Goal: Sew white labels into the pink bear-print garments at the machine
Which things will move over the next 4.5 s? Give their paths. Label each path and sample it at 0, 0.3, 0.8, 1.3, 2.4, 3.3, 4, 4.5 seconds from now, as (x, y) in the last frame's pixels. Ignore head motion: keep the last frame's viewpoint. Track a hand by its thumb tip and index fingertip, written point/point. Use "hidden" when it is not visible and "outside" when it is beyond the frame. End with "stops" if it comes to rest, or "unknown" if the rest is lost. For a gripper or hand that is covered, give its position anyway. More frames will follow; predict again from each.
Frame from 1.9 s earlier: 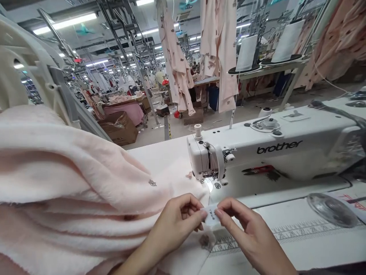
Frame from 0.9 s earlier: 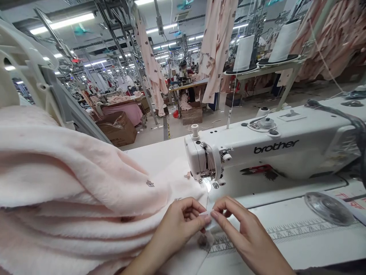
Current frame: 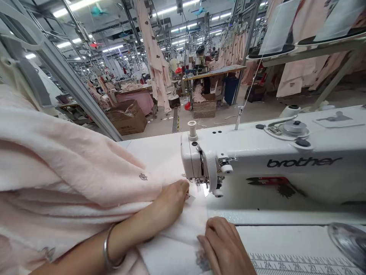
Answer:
white printed label: (189, 199) (191, 196) (195, 192) (199, 201) (197, 205) (195, 203) (197, 203) (196, 195)
pink bear-print garment: (86, 187) (95, 189) (97, 186) (98, 188) (103, 187) (99, 187) (101, 185) (104, 183)
left hand: (183, 195)/(186, 200) (187, 198)/(192, 196) (190, 196)/(191, 198) (196, 200)/(194, 205) (192, 201)/(191, 205) (187, 215)/(194, 203) (189, 239)/(198, 212) (189, 232)/(197, 205)
right hand: (208, 234)/(208, 246) (205, 224)/(204, 226) (201, 214)/(201, 214) (204, 221)/(208, 228) (205, 225)/(204, 210) (204, 225)/(203, 211) (203, 225)/(205, 204) (201, 217)/(200, 202)

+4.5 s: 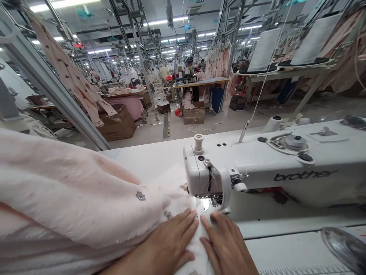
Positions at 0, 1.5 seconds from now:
left hand: (193, 256)/(199, 223) (191, 226)/(194, 201)
right hand: (206, 237)/(203, 219) (204, 225)/(201, 208)

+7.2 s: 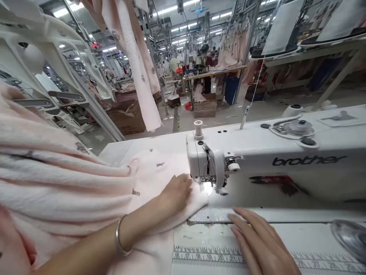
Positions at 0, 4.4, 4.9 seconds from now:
pink bear-print garment: (89, 187) (84, 195) (84, 195)
left hand: (187, 188)/(189, 189) (164, 157)/(167, 148) (115, 97)/(115, 100)

